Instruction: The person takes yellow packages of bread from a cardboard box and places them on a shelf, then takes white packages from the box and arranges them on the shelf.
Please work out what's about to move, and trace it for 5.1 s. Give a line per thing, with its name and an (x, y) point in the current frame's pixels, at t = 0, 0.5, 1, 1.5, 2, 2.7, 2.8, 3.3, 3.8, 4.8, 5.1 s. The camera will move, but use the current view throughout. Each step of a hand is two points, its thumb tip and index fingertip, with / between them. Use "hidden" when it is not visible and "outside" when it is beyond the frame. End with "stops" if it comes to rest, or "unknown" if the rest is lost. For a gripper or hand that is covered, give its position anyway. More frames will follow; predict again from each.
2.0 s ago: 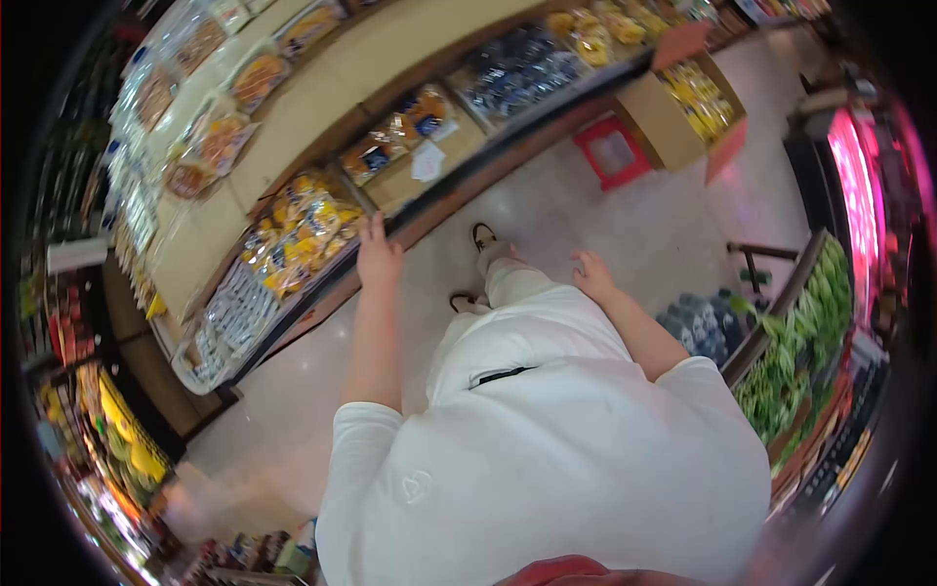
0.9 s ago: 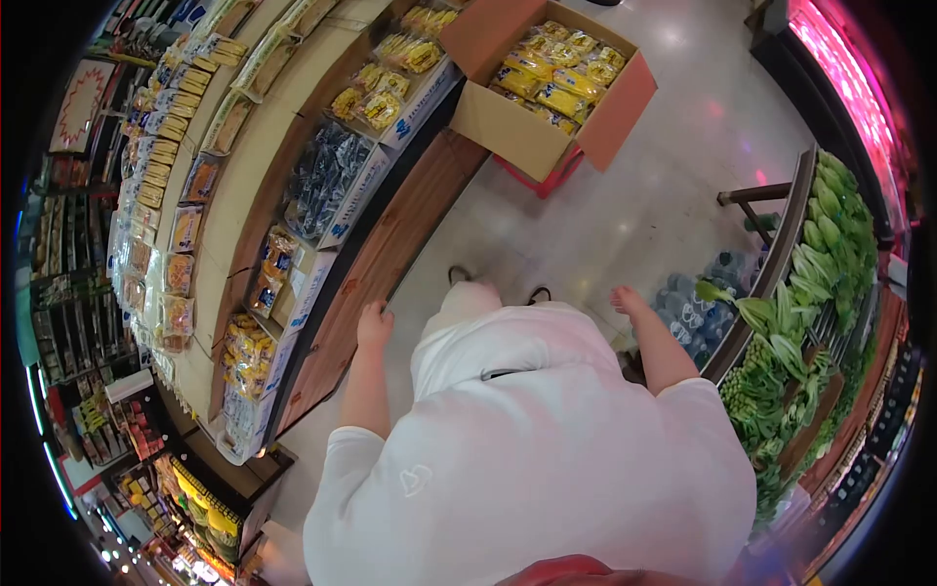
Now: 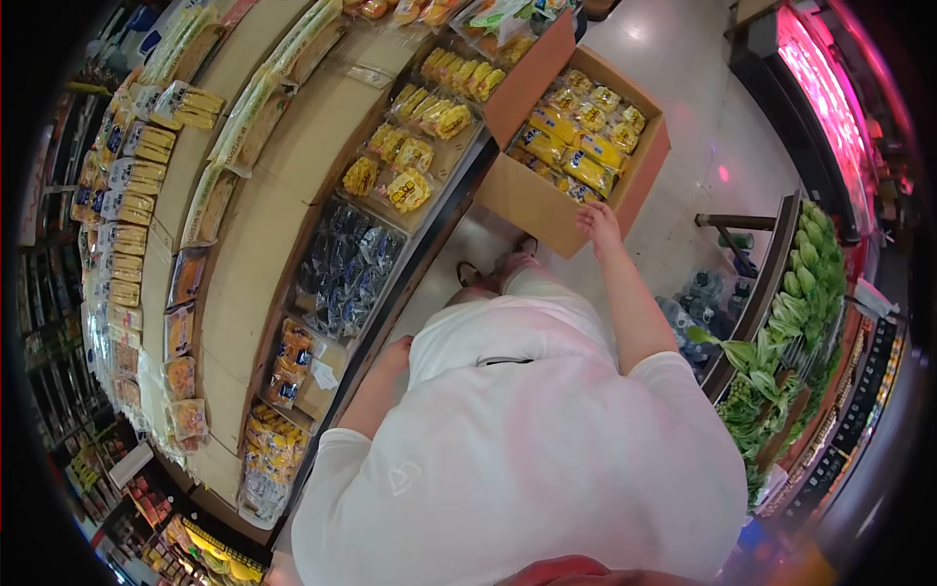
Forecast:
yellow bread package: (589, 171) (589, 171) (589, 170) (578, 164) (573, 165) (578, 177) (575, 175) (574, 171) (514, 182) (444, 258) (441, 257)
yellow bread package: (543, 145) (543, 145) (543, 145) (543, 145) (543, 145) hidden hidden hidden (504, 158) (420, 234) (421, 231)
left hand: (418, 347)/(416, 341) (401, 365)/(403, 363) (401, 365)/(401, 364) (400, 330)/(398, 326) (407, 323)/(404, 315) (412, 316)/(408, 308) (412, 319)/(407, 312) (410, 322)/(406, 314) (421, 274)/(416, 258) (405, 251)/(396, 246) (425, 266)/(403, 248)
right hand: (591, 209)/(588, 202) (586, 183)/(584, 178) (548, 155)/(553, 163) (593, 167)/(599, 176) (588, 171)/(596, 181) (597, 179)/(600, 183) (591, 177)/(594, 181) (590, 169)/(596, 171) (547, 171)/(554, 172) (444, 231)/(437, 220) (443, 240)/(434, 214)

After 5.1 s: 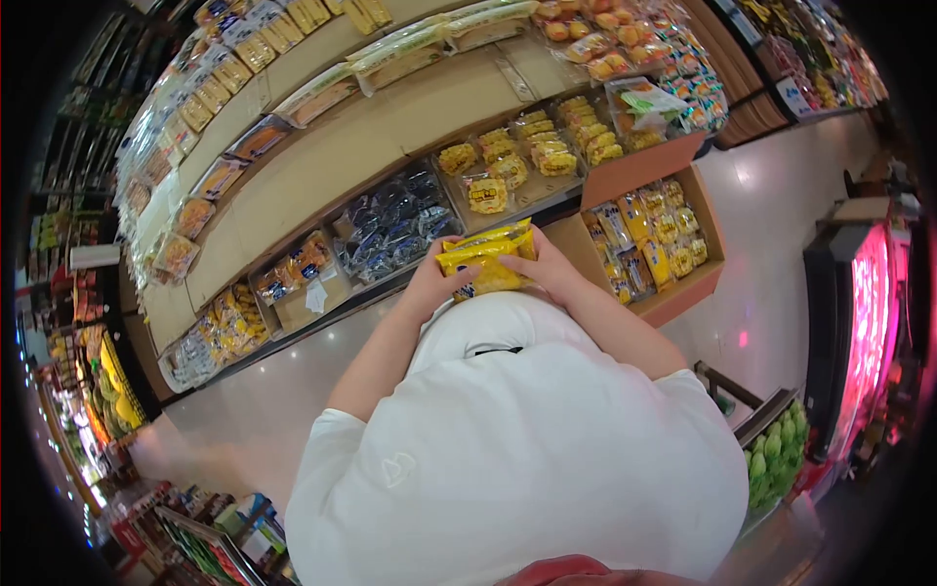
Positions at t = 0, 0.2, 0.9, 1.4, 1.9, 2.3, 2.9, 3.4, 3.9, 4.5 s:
yellow bread package: (488, 268) (481, 279) (369, 366) (258, 429) (203, 384) (174, 370) (157, 382) (154, 388) (152, 390) (141, 354)
yellow bread package: (488, 239) (476, 255) (387, 329) (283, 391) (229, 360) (200, 353) (158, 369) (155, 323) stops
left hand: (475, 268)/(464, 242) (468, 280)/(455, 263) (382, 359)/(367, 338) (275, 419)/(272, 400) (228, 386)/(217, 370) (195, 381)/(192, 365) (155, 380)/(153, 369) (153, 331)/(151, 326) (148, 352)/(142, 344) (150, 357)/(147, 350)
right hand: (502, 257)/(505, 232) (494, 265)/(494, 245) (389, 342)/(394, 324) (281, 401)/(285, 386) (228, 373)/(230, 353) (203, 364)/(203, 345) (178, 375)/(180, 367) (175, 385)/(177, 378) (175, 390)/(175, 381) (168, 389)/(167, 382)

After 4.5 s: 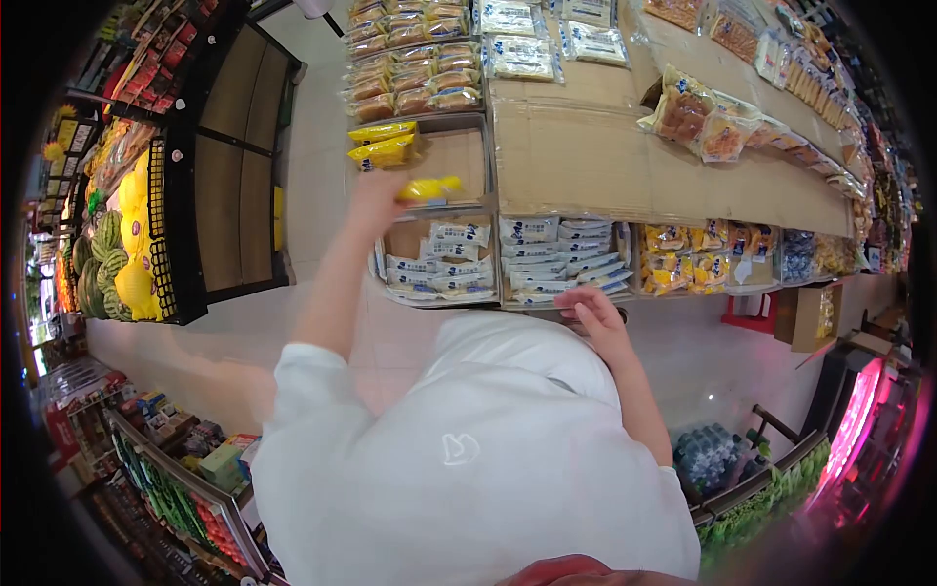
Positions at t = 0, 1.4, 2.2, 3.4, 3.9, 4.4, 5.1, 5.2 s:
yellow bread package: (427, 189) (384, 161) (521, 173) hidden hidden hidden hidden hidden
left hand: (407, 206)/(407, 188) (407, 182)/(397, 181) (640, 257)/(638, 251) (829, 278)/(824, 268) (841, 296)/(839, 290) (836, 316)/(834, 311) (824, 328)/(822, 323) (823, 328)/(821, 323)
right hand: (576, 309)/(569, 293) (597, 313)/(587, 309) (670, 319)/(663, 315) (806, 358)/(803, 354) (817, 356)/(814, 355) (832, 337)/(831, 336) (822, 334)/(827, 329) (820, 333)/(826, 329)

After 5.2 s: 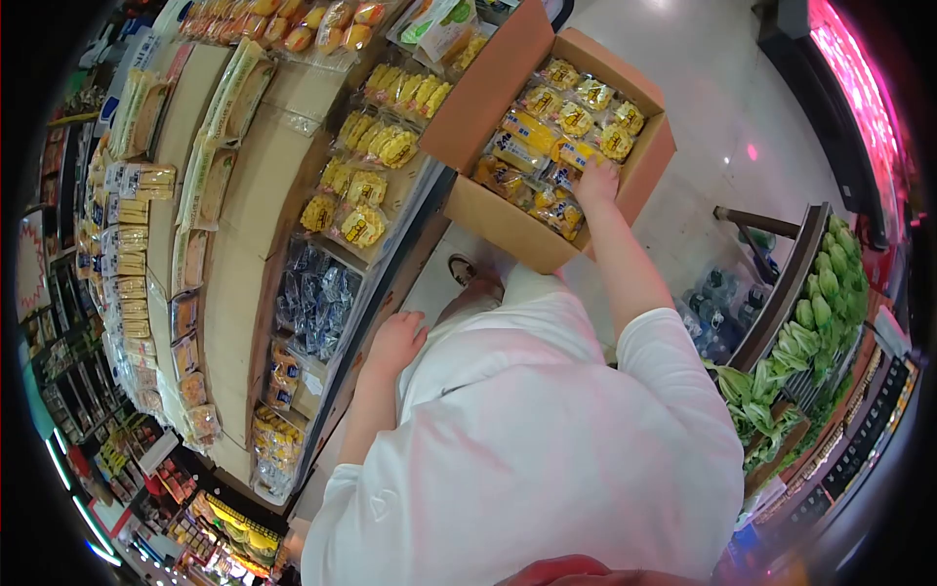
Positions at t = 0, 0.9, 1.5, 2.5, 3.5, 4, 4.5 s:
yellow bread package: (577, 154) (556, 178) hidden hidden hidden hidden hidden
clear pack of small yellow buns: (558, 212) (558, 212) hidden hidden (373, 304) (372, 369) (385, 397)
clear pack of small yellow buns: (502, 179) (502, 179) (502, 179) (500, 170) (407, 315) (400, 369) (391, 374)
left hand: (426, 331)/(422, 321) (401, 335)/(399, 326) (394, 345)/(391, 335) (381, 363)/(378, 354) (339, 354)/(340, 337) (378, 399)/(364, 379) (371, 432)/(366, 423)
right hand: (582, 182)/(597, 152) (551, 204)/(569, 182) (550, 210)/(561, 193) (493, 188)/(494, 170) (390, 320)/(380, 296) (379, 381)/(369, 368) (390, 386)/(362, 367)

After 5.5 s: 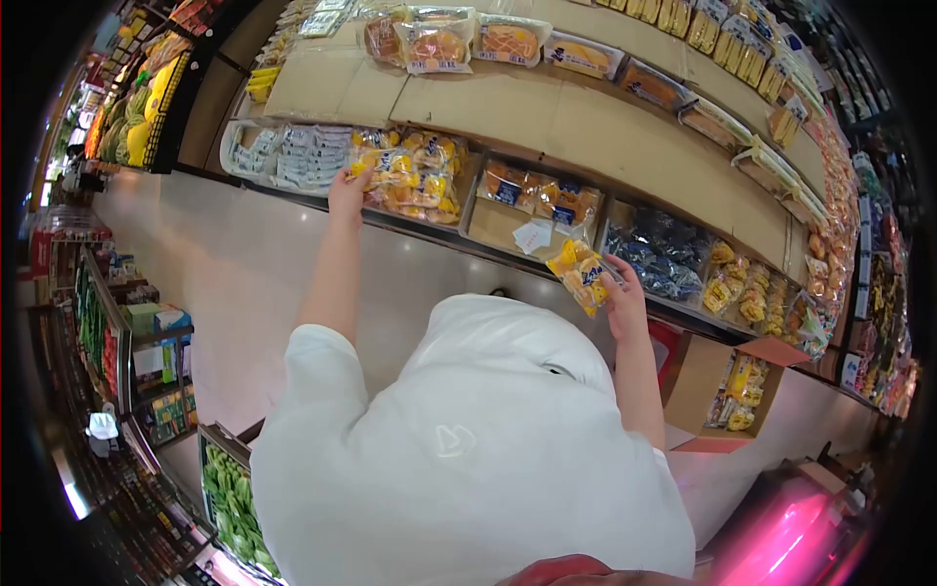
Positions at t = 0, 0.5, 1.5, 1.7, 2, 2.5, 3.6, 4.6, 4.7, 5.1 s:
clear pack of small yellow buns: (384, 167) (376, 147) (377, 148) (377, 148) (377, 148) (377, 148) hidden hidden hidden hidden
clear pack of small yellow buns: (581, 275) (554, 266) (434, 154) (434, 156) (437, 154) (437, 154) hidden hidden hidden hidden
round yellow pastry in clear wrapper: hidden hidden hidden hidden hidden hidden (740, 419) (704, 413) stops
left hand: (372, 169)/(363, 169) (372, 152)/(359, 135) (451, 174)/(444, 144) (455, 168)/(444, 138) (510, 201)/(516, 173) (615, 289)/(622, 283) (720, 338)/(723, 334) (732, 295)/(738, 283) stops
right hand: (603, 276)/(608, 256) (577, 261)/(579, 249) (572, 270)/(562, 264) (578, 279)/(568, 272) (604, 307)/(595, 302) (680, 367)/(675, 359) (749, 406)/(748, 402) (714, 429)/(716, 422) (714, 430)/(716, 423) (711, 437)/(713, 429)

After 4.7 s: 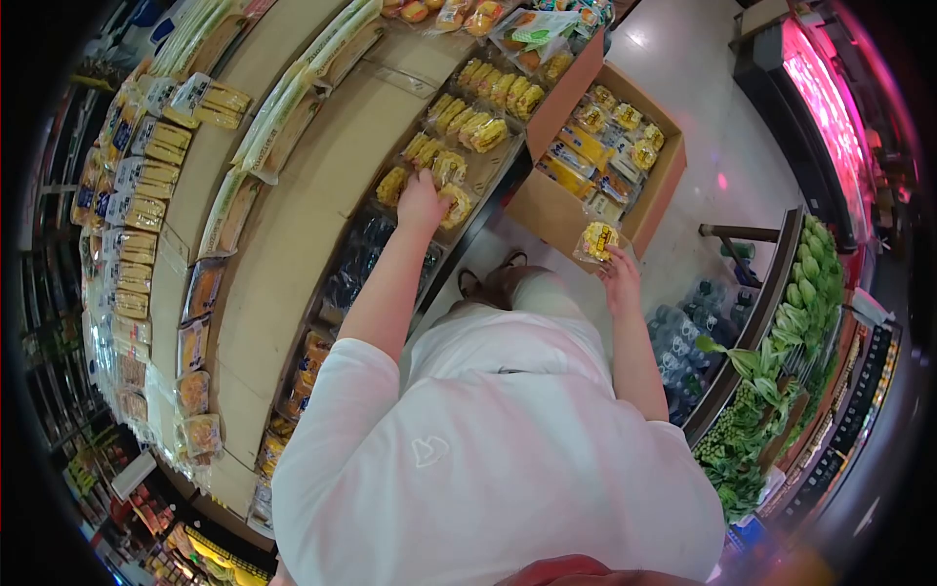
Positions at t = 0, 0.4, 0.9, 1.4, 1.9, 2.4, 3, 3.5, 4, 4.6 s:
round yellow pastry in clear wrapper: (599, 242) (603, 249) (613, 250) (640, 232) (648, 231) (601, 239) (534, 235) (460, 187) (458, 173) (486, 163)
round yellow pastry in clear wrapper: (449, 167) (457, 168) (456, 164) (478, 158) (498, 139) stops
round yellow pastry in clear wrapper: (455, 207) (455, 207) (455, 207) (455, 207) (474, 175) (451, 190) (449, 161) (449, 161) hidden hidden
left hand: (447, 195)/(428, 180) (451, 177)/(435, 167) (451, 169)/(439, 162) (460, 165)/(454, 158) (483, 165)/(464, 151) (454, 203)/(435, 185) (522, 229)/(519, 225) (448, 171)/(446, 166) (459, 148)/(451, 143) (514, 233)/(510, 228)
right hand: (615, 257)/(610, 247) (621, 266)/(615, 255) (631, 267)/(624, 256) (658, 247)/(651, 238) (668, 247)/(660, 238) (624, 253)/(614, 244) (561, 258)/(546, 247) (568, 260)/(552, 251) (643, 216)/(632, 211) (635, 154)/(630, 157)

